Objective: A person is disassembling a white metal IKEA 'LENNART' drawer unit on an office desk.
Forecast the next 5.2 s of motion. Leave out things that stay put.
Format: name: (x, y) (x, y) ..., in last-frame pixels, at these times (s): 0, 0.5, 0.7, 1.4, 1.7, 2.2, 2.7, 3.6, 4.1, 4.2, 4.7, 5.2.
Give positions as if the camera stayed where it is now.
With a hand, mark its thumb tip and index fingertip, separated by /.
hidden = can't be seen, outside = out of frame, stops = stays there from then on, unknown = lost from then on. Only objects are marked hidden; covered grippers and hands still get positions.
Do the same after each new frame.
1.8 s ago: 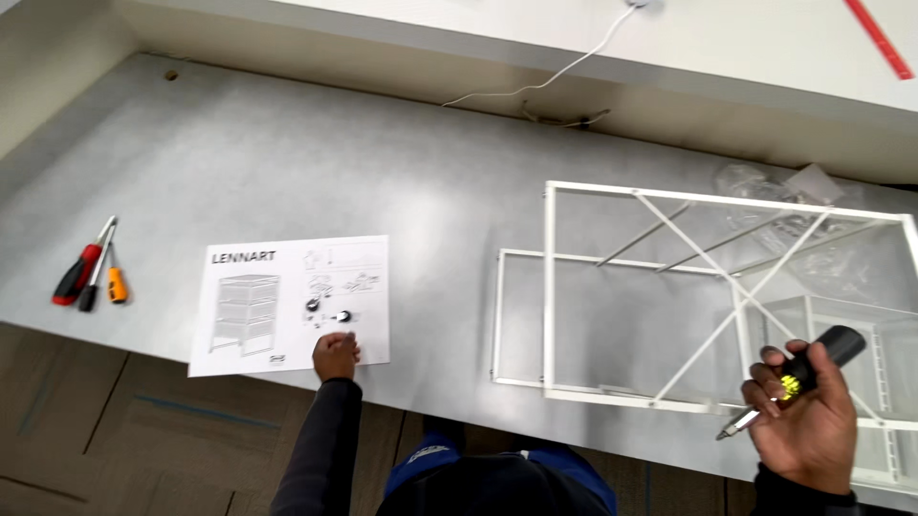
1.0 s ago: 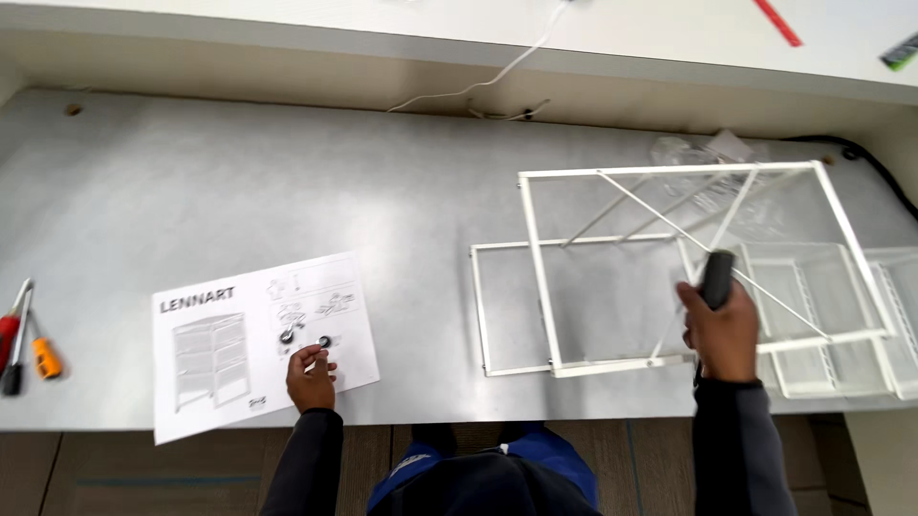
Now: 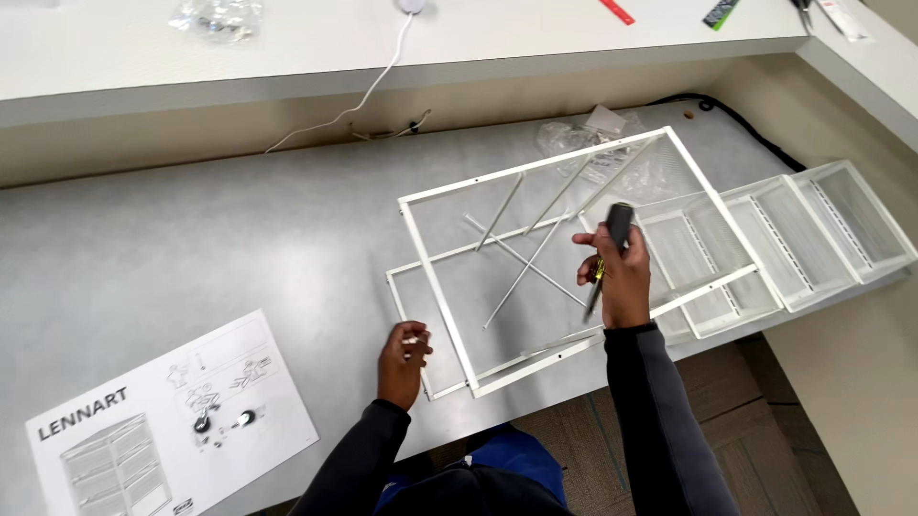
black and yellow screwdriver: (607, 258) (719, 285) (737, 290) (756, 307) (745, 300) (733, 282) (744, 285) (772, 288) (786, 329) (797, 325) (852, 231) (707, 184)
white X-shaped cross brace: (528, 264) (528, 264) (528, 264) (517, 290) (533, 278) (574, 251) (633, 207) (802, 169) (749, 190) (766, 185) (831, 138) (693, 137)
left hand: (427, 337)/(427, 333) (539, 237)/(541, 224) (554, 283)/(551, 264) (513, 283)/(521, 281) (526, 277)/(533, 272) (576, 255)/(575, 258) (646, 215)/(651, 219) (866, 179)/(808, 179) (766, 215)/(787, 152) (727, 220)/(741, 160) (546, 277)/(536, 253) (538, 322)/(524, 308)
right hand: (594, 230)/(597, 230) (762, 257)/(738, 249) (775, 267)/(754, 259) (782, 288)/(758, 277) (766, 279)/(743, 272) (753, 259)/(730, 255) (765, 261)/(743, 257) (739, 268)/(737, 257) (756, 309)/(744, 290) (767, 306)/(758, 286) (825, 213)/(822, 202) (692, 171)/(693, 167)

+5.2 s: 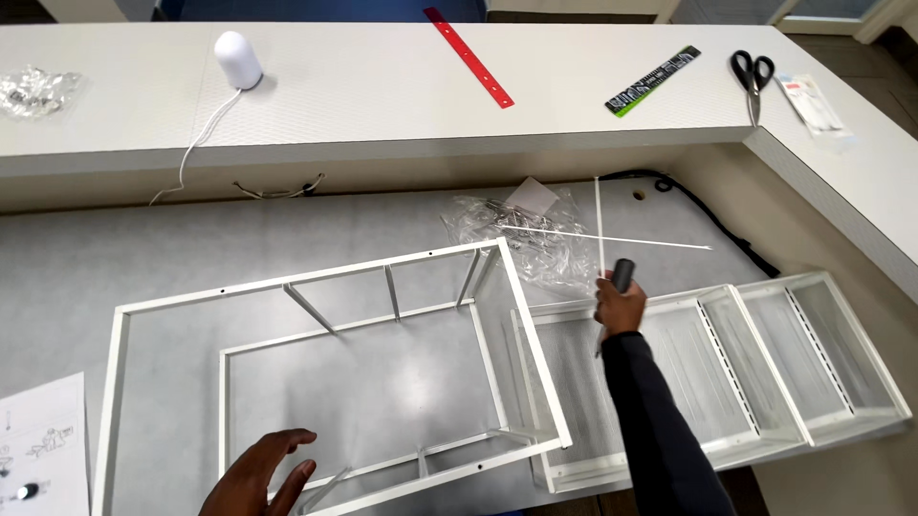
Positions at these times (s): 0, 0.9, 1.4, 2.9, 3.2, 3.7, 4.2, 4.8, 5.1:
black and yellow screwdriver: (615, 294) (554, 259) (559, 367) outside outside outside outside outside outside
white X-shaped cross brace: (601, 238) (529, 235) (532, 245) stops
left hand: (309, 462)/(313, 435) (290, 452)/(288, 451) (241, 423)/(241, 430) (402, 488)/(413, 472) (437, 495)/(442, 423) (458, 483)/(450, 437) stops
right hand: (598, 277)/(603, 271) (539, 243)/(544, 249) (544, 338)/(546, 334) outside outside outside outside outside outside

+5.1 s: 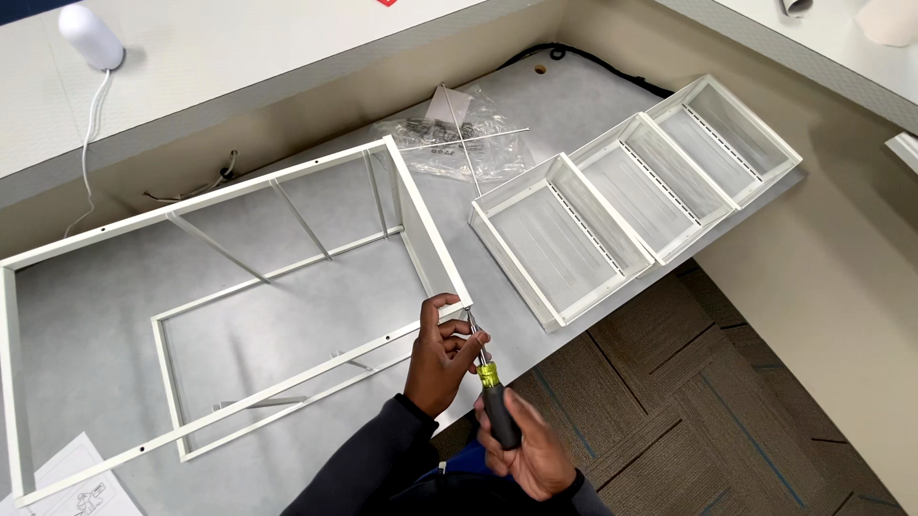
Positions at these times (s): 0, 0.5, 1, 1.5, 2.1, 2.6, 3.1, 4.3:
left hand: (485, 335)/(461, 305) (485, 332)/(464, 298) (482, 325)/(461, 300) (482, 323)/(462, 301) (484, 327)/(466, 307) (486, 324)/(467, 306) (485, 323)/(467, 306) (479, 296)/(465, 294)
right hand: (508, 390)/(468, 409) (498, 388)/(479, 394) (493, 396)/(502, 396) (515, 383)/(487, 401) (518, 392)/(495, 404) (521, 391)/(486, 402) (505, 399)/(513, 395) (498, 386)/(505, 382)

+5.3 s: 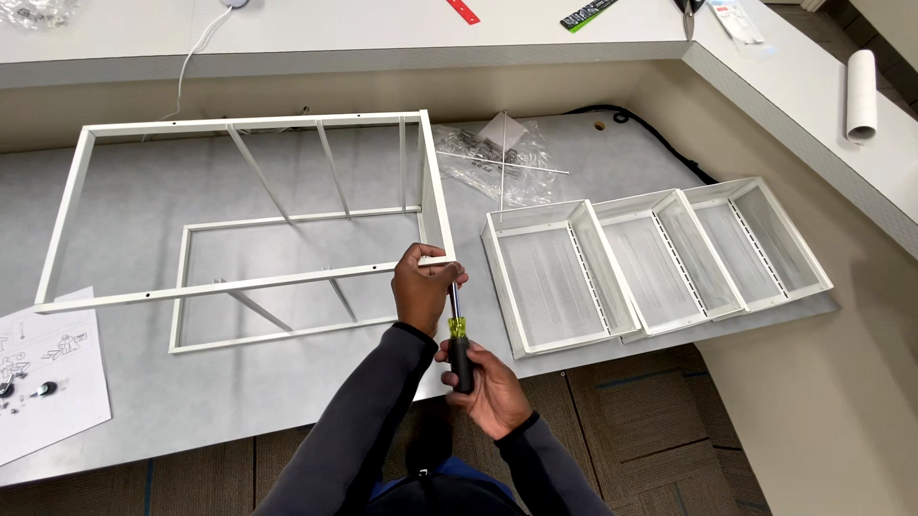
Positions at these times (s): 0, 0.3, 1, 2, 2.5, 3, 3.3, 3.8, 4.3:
black and yellow screwdriver: (458, 330) (461, 329) (468, 331) (468, 328) (466, 328) (465, 328) (466, 329) (462, 342) (443, 395)
left hand: (458, 266)/(445, 260) (453, 263)/(444, 257) (438, 263)/(446, 253) (444, 261)/(446, 256) (444, 261)/(445, 256) (453, 265)/(444, 259) (455, 263)/(445, 259) (442, 280)/(437, 265) (239, 397)/(242, 399)
right hand: (468, 352)/(443, 348) (468, 355)/(454, 343) (477, 349)/(452, 338) (478, 343)/(451, 332) (476, 344)/(448, 332) (456, 351)/(467, 337) (455, 355)/(466, 345) (462, 359)/(448, 355) (436, 407)/(434, 412)

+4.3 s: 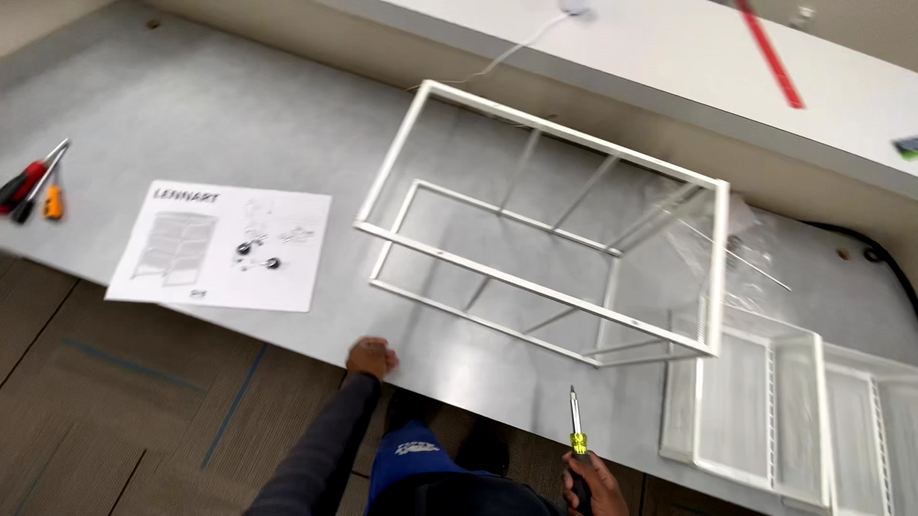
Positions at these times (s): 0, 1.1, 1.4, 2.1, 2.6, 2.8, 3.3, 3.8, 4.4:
black and yellow screwdriver: (579, 446) (649, 452) (657, 396) (720, 352) (734, 351) (750, 358) (787, 346) (774, 336) (763, 333)
white metal drawer unit frame: (538, 236) (538, 236) (535, 228) (555, 240) (522, 239) (511, 237) (545, 233) stops
left hand: (387, 339)/(389, 342) (416, 290)/(421, 285) (472, 294)/(490, 297) (513, 184)/(516, 208) (501, 170)/(507, 188) (494, 180)/(497, 185) (618, 247)/(622, 223) (751, 277)/(763, 266) (831, 299)/(848, 281)
right hand: (569, 454)/(563, 456) (625, 434)/(634, 448) (651, 379)/(657, 374) (694, 344)/(711, 324) (736, 371)/(721, 347) (749, 388)/(761, 363) (792, 352)/(833, 329) (767, 338)/(800, 312) (761, 339)/(788, 309)

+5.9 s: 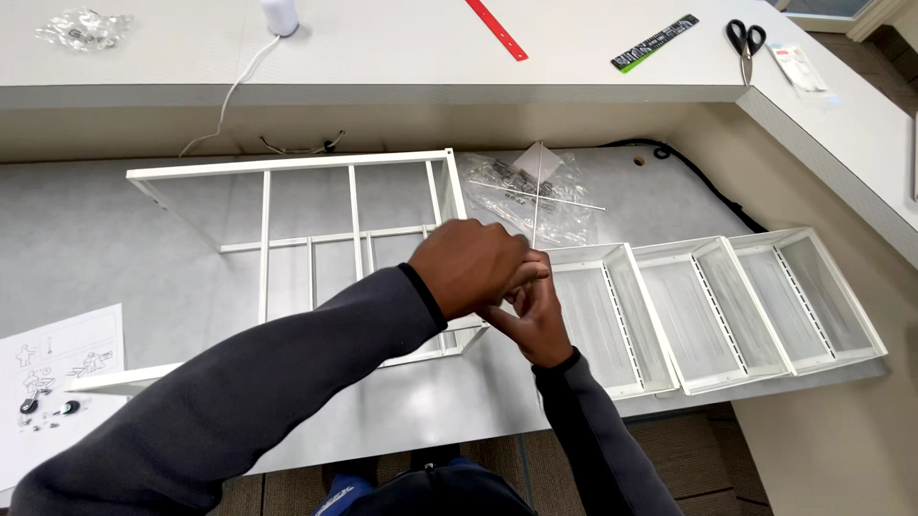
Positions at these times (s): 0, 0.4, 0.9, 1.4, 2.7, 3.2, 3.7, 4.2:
black and yellow screwdriver: (505, 297) (507, 291) (516, 285) (506, 288) (495, 281) (499, 278) (498, 296) (523, 280)
left hand: (505, 279)/(509, 257) (538, 260)/(507, 255) (549, 294)/(526, 265) (519, 286)/(513, 263) (511, 277)/(520, 230) (483, 279)/(511, 257) (512, 302)/(538, 253) (497, 322)/(491, 288)
right hand: (482, 305)/(507, 262) (479, 291)/(496, 270) (487, 288)/(493, 254) (479, 299)/(484, 252) (464, 307)/(461, 294) (470, 300)/(470, 282) (469, 298)/(463, 268) (518, 283)/(517, 255)

